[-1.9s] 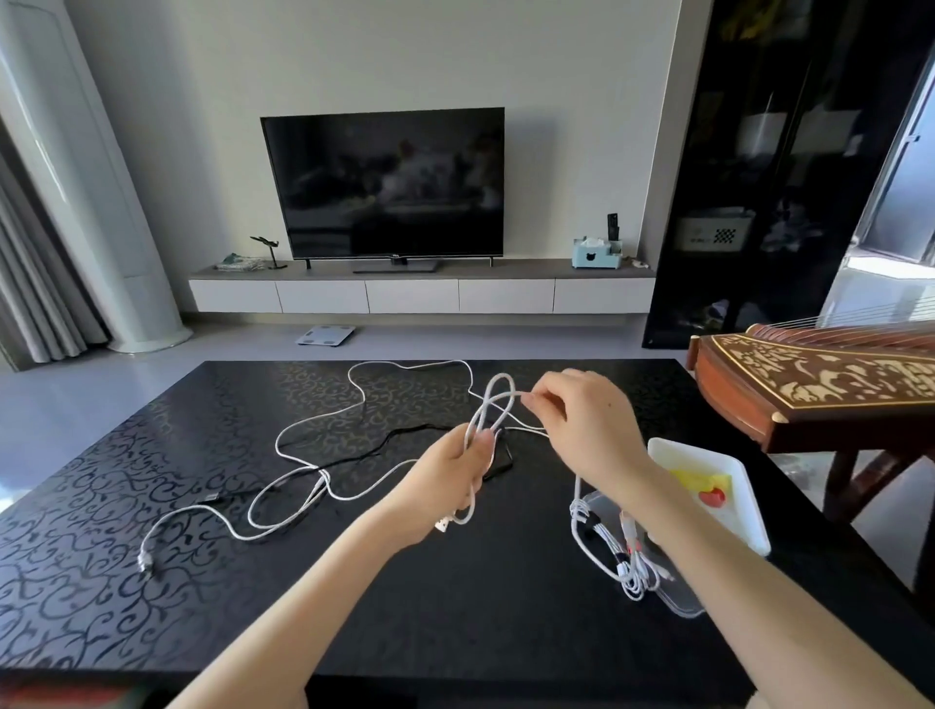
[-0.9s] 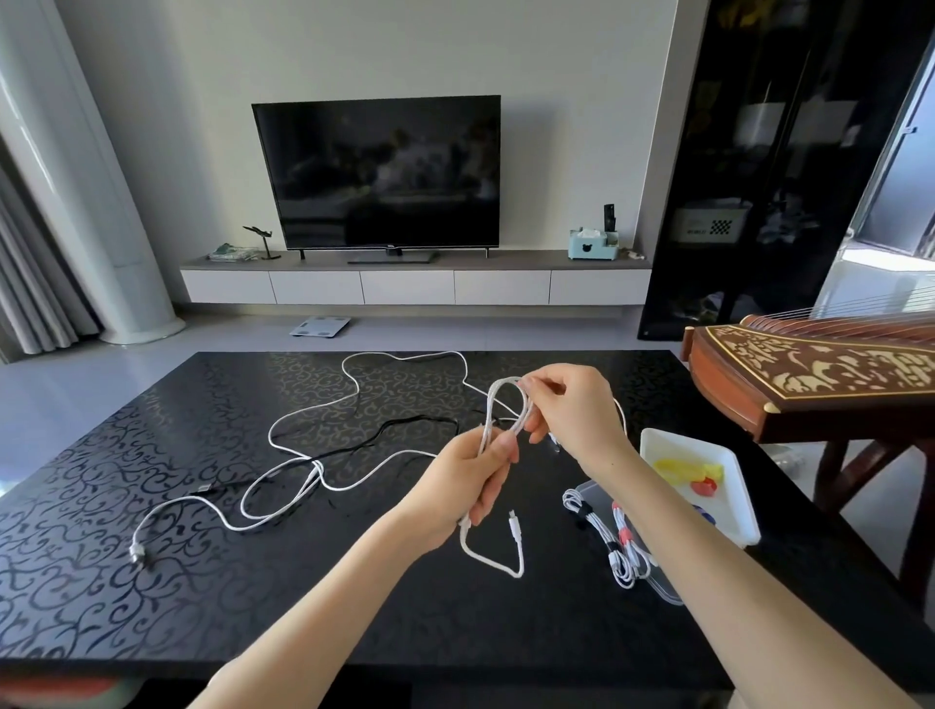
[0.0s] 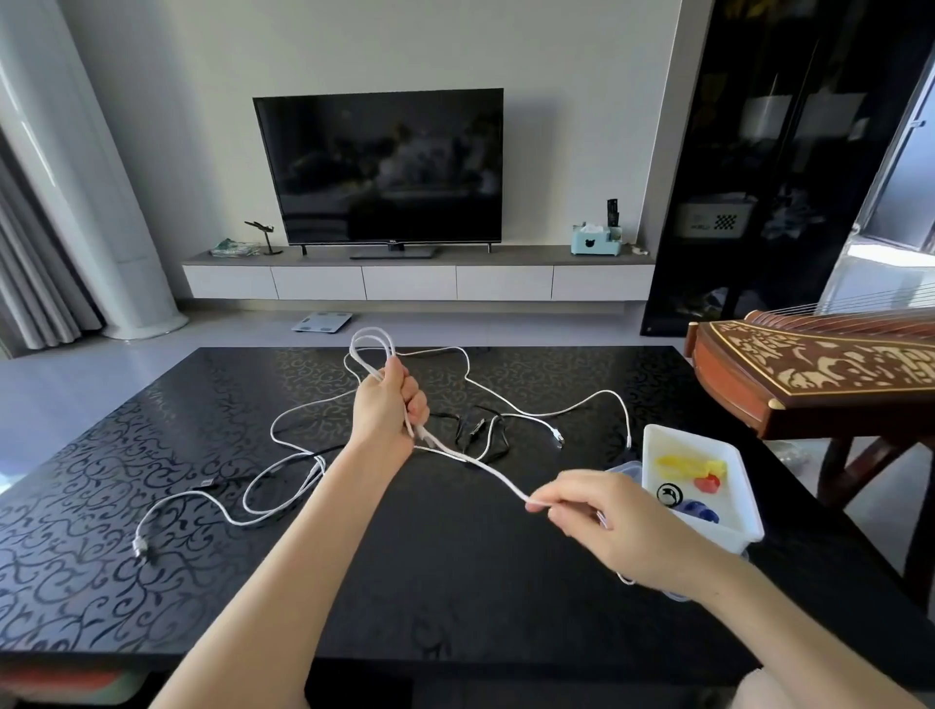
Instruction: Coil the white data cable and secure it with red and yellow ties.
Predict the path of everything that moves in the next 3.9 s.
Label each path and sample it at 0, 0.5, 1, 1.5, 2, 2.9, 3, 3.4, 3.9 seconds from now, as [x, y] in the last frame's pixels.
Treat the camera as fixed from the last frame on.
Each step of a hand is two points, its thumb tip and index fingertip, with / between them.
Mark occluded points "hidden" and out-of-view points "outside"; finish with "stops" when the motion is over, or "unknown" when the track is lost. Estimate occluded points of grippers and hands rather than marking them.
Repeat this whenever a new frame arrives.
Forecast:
white data cable: [406, 417] [494, 455] [496, 481] [499, 489] [520, 487] [541, 508] [555, 505] [521, 472] [528, 482]
left hand: [398, 358]/[405, 377] [502, 403]/[498, 470] [528, 469]/[526, 486] [536, 497]/[531, 513] [537, 490]/[522, 502] [568, 489]/[554, 522] [570, 488]/[555, 518] [535, 433]/[544, 452] [536, 437]/[545, 454]
right hand: [545, 505]/[522, 512] [517, 401]/[501, 370] [548, 469]/[497, 403] [559, 470]/[544, 468] [537, 470]/[534, 487] [547, 515]/[572, 498] [559, 526]/[571, 500] [708, 483]/[709, 492] [707, 469]/[709, 472]

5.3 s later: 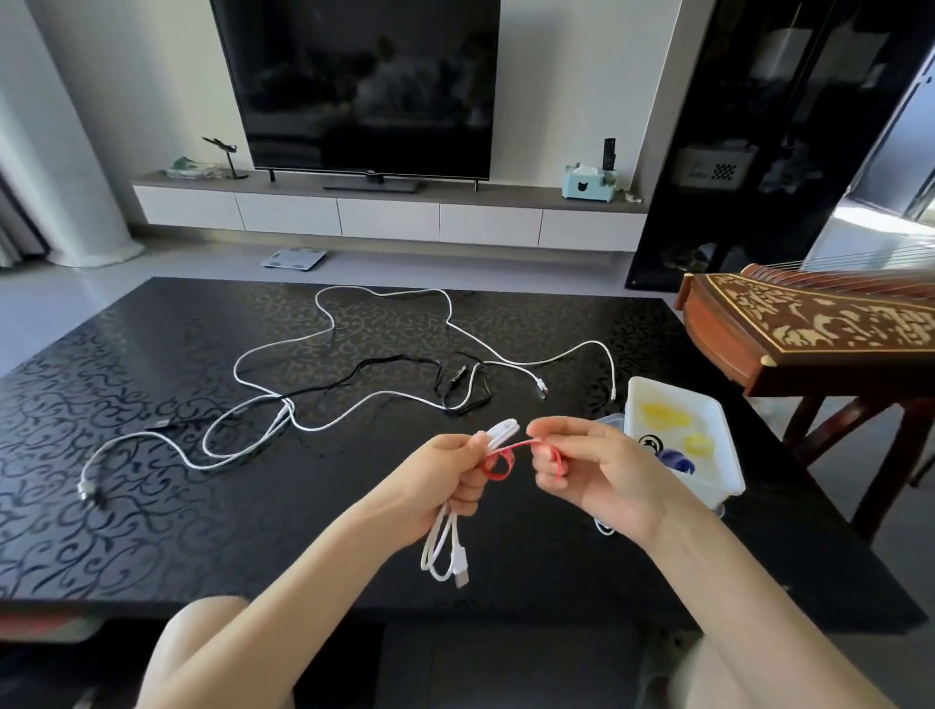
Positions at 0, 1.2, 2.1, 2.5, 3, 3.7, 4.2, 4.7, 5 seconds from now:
white data cable: [457, 494] [455, 475] [484, 468] [461, 452] [482, 463] [505, 472] [503, 472] [505, 491] [528, 490]
red cable tie: [523, 450] [598, 465] [541, 459] [534, 447] [546, 478] [558, 477] [556, 476] [571, 474] [594, 462]
left hand: [486, 430]/[486, 464] [481, 418]/[505, 456] [514, 421]/[520, 426] [488, 413]/[485, 422] [521, 439]/[521, 454] [549, 455]/[549, 471] [542, 455]/[545, 468] [548, 465]/[555, 475] [567, 486]/[580, 496]
right hand: [539, 445]/[519, 429] [573, 399]/[582, 431] [530, 432]/[502, 433] [559, 458]/[554, 474] [568, 419]/[546, 460] [547, 403]/[528, 418] [540, 404]/[527, 425] [566, 409]/[561, 423] [595, 367]/[589, 390]

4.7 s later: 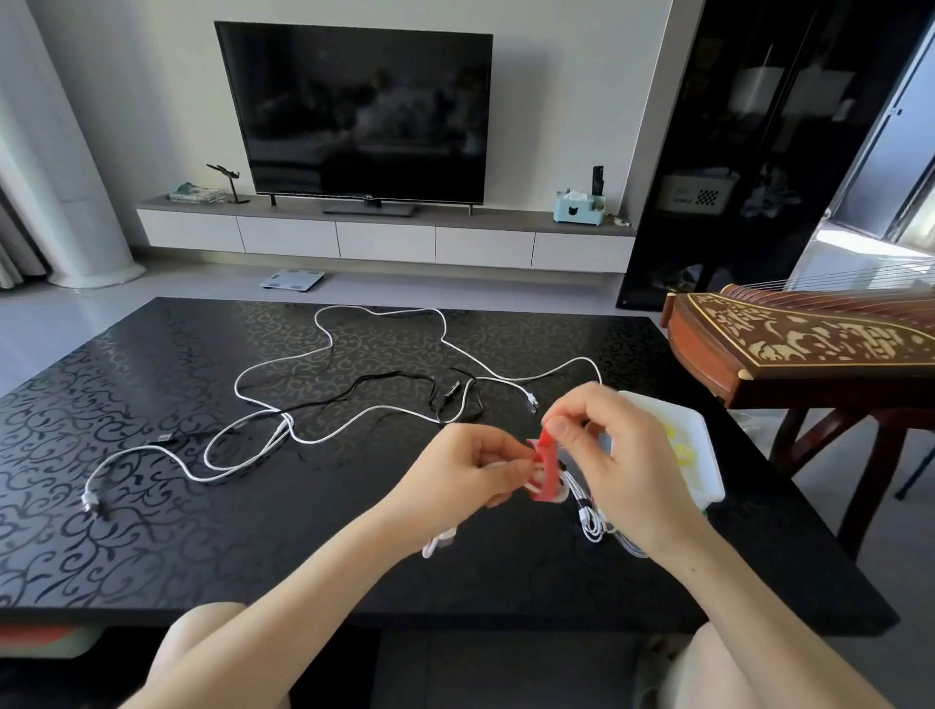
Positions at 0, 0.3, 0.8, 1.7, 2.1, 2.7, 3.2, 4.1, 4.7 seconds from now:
white data cable: [492, 490] [513, 489] [519, 509] [547, 510] [526, 486] [512, 506] [530, 484] [484, 548] [489, 507]
red cable tie: [546, 466] [566, 455] [572, 429] [588, 456] [562, 465] [554, 490] [570, 471] [536, 537] [550, 521]
left hand: [532, 465]/[538, 475] [549, 485]/[561, 494] [559, 458]/[563, 490] [588, 498]/[570, 509] [551, 457]/[543, 504] [550, 449]/[554, 485] [564, 447]/[568, 492] [524, 528]/[527, 540] [499, 468]/[524, 539]
right hand: [546, 412]/[542, 425] [573, 374]/[567, 395] [591, 362]/[595, 366] [588, 379]/[582, 399] [571, 435]/[564, 445] [573, 538]/[572, 543] [559, 476]/[563, 494] [530, 542]/[565, 547] [533, 523]/[544, 550]

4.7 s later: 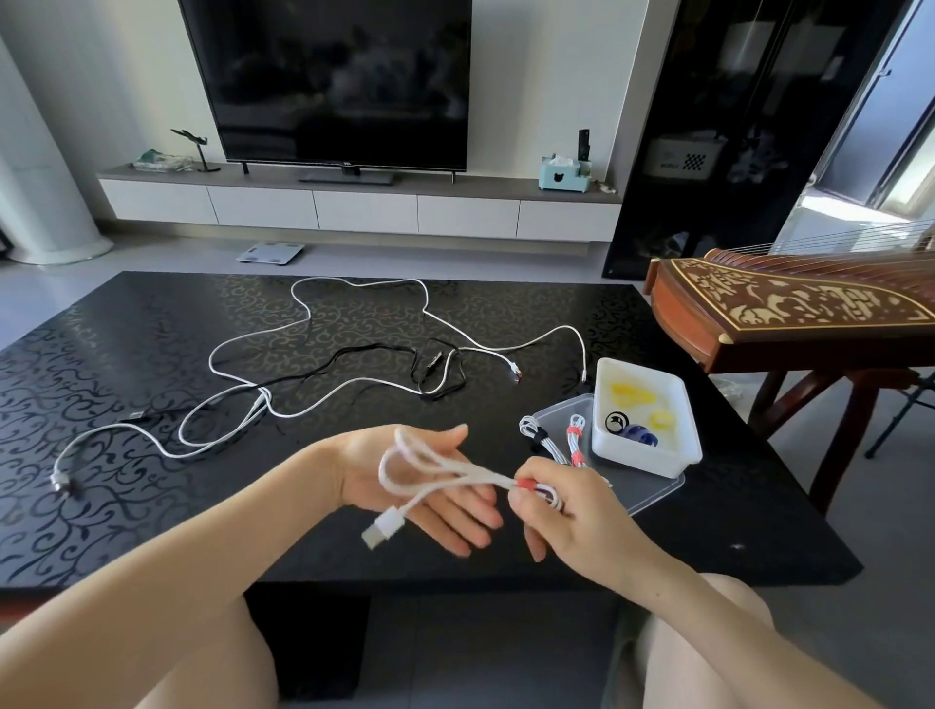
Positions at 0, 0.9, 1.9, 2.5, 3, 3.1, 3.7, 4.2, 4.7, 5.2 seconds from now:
white data cable: [465, 474] [486, 419] [477, 423] [447, 457] [464, 486] [463, 488] [475, 478] [462, 486] [475, 470] [480, 459]
red cable tie: [526, 485] [483, 469] [472, 466] [443, 512] [459, 552] [455, 554] [455, 539] [428, 544] [433, 526] [438, 510]
yellow cable tie: [660, 420] [660, 420] [561, 384] [490, 422] [492, 432] [496, 431] [541, 459] [549, 504] [549, 489] [549, 479]
left hand: [476, 435]/[500, 504] [492, 371]/[509, 394] [512, 398]/[503, 409] [485, 430]/[458, 434] [503, 460]/[497, 458] [509, 463]/[485, 462] [515, 456]/[515, 469] [489, 424]/[517, 456] [490, 403]/[529, 418] [509, 419]/[520, 408]
right hand: [509, 488]/[520, 514] [561, 455]/[552, 471] [564, 402]/[556, 389] [517, 428]/[498, 421] [522, 394]/[500, 383] [539, 375]/[510, 384] [606, 349]/[584, 381] [517, 450]/[503, 453] [517, 431]/[505, 446] [525, 433]/[501, 442]

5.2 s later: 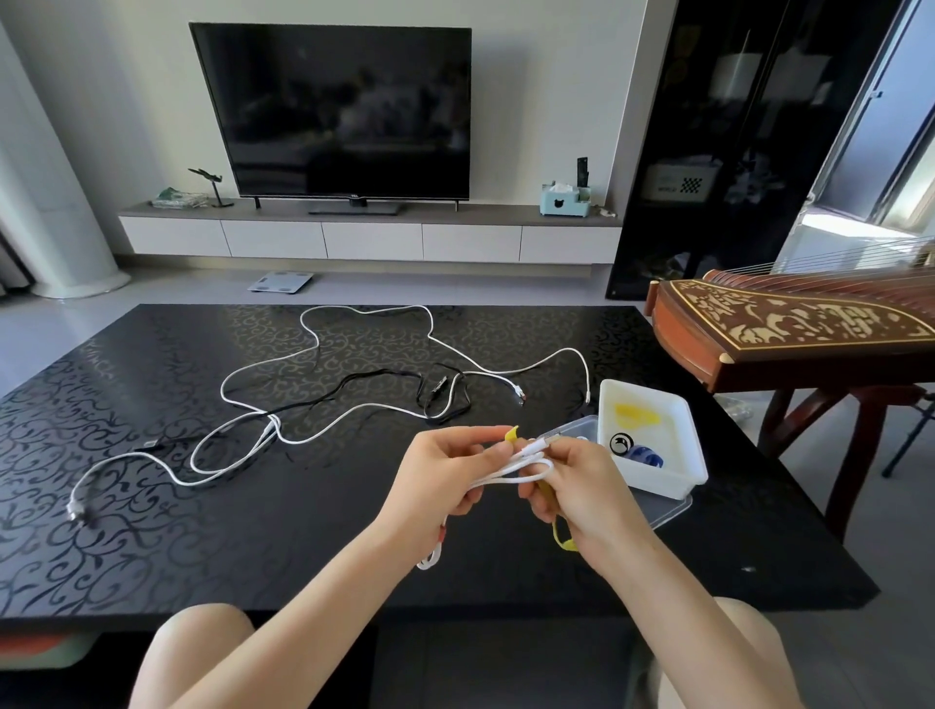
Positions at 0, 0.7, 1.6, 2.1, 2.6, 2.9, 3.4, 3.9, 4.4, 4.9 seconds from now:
white data cable: [482, 482] [459, 467] [492, 497] [508, 478] [519, 503] [530, 511] [537, 505] [562, 507] [534, 472] [515, 479]
red cable tie: [441, 534] hidden hidden hidden hidden hidden [500, 550] [495, 540] [490, 529] [485, 518]
yellow cable tie: [546, 500] [487, 472] [515, 482] [543, 456] [556, 449] [579, 457] [590, 443] [617, 455] [567, 456] [558, 466]
left hand: [510, 442]/[520, 431] [474, 422]/[480, 428] [524, 456]/[537, 458] [519, 463]/[550, 468] [539, 500]/[517, 524] [566, 488]/[561, 531] [562, 480]/[575, 512] [595, 472]/[588, 527] [536, 452]/[546, 488] [544, 422]/[529, 466]
right hand: [526, 456]/[503, 465] [508, 493]/[495, 477] [522, 451]/[521, 442] [551, 413]/[553, 428] [566, 378]/[567, 395] [601, 386]/[594, 403] [623, 384]/[615, 378] [660, 369]/[643, 376] [592, 430]/[575, 440] [584, 499]/[577, 505]

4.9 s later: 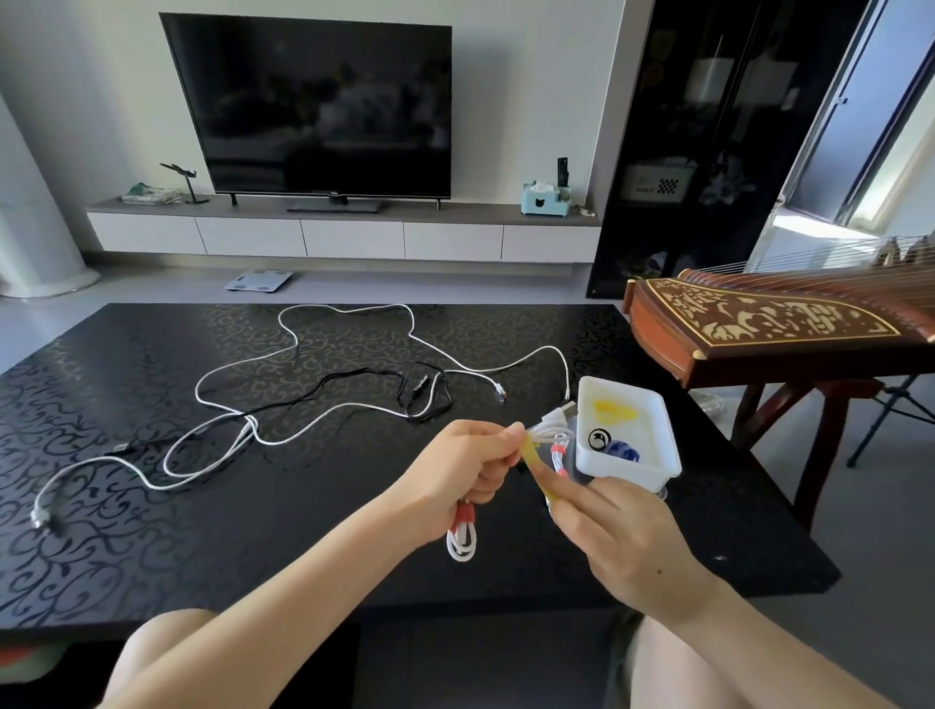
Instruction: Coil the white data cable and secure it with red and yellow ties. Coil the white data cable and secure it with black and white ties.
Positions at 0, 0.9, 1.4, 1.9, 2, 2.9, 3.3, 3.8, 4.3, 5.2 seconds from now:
white data cable: [492, 475] [508, 497] [488, 499] [483, 509] [484, 510] [484, 521] [481, 457] [501, 475] [524, 488] [537, 494]
red cable tie: [463, 515] hidden hidden hidden hidden [465, 556] [472, 540] [482, 518] [485, 526] hidden
yellow cable tie: [535, 462] [531, 470] [520, 470] [522, 493] [522, 492] [522, 492] [523, 456] [533, 440] [552, 458] hidden
left hand: [520, 418]/[506, 462] [540, 492]/[533, 519] [523, 485]/[508, 515] [512, 492]/[509, 498] [510, 491]/[507, 499] [510, 471]/[508, 502] [503, 428]/[494, 465] [526, 431]/[513, 475] [544, 461]/[560, 531] [392, 450]/[401, 454]
right hand: [560, 493]/[553, 499] [527, 438]/[499, 458] [519, 433]/[515, 459] [511, 497]/[520, 474] [527, 465]/[531, 477] [524, 511]/[528, 532] [557, 427]/[523, 464] [533, 448]/[530, 454] [545, 446]/[550, 451] [487, 435]/[498, 427]

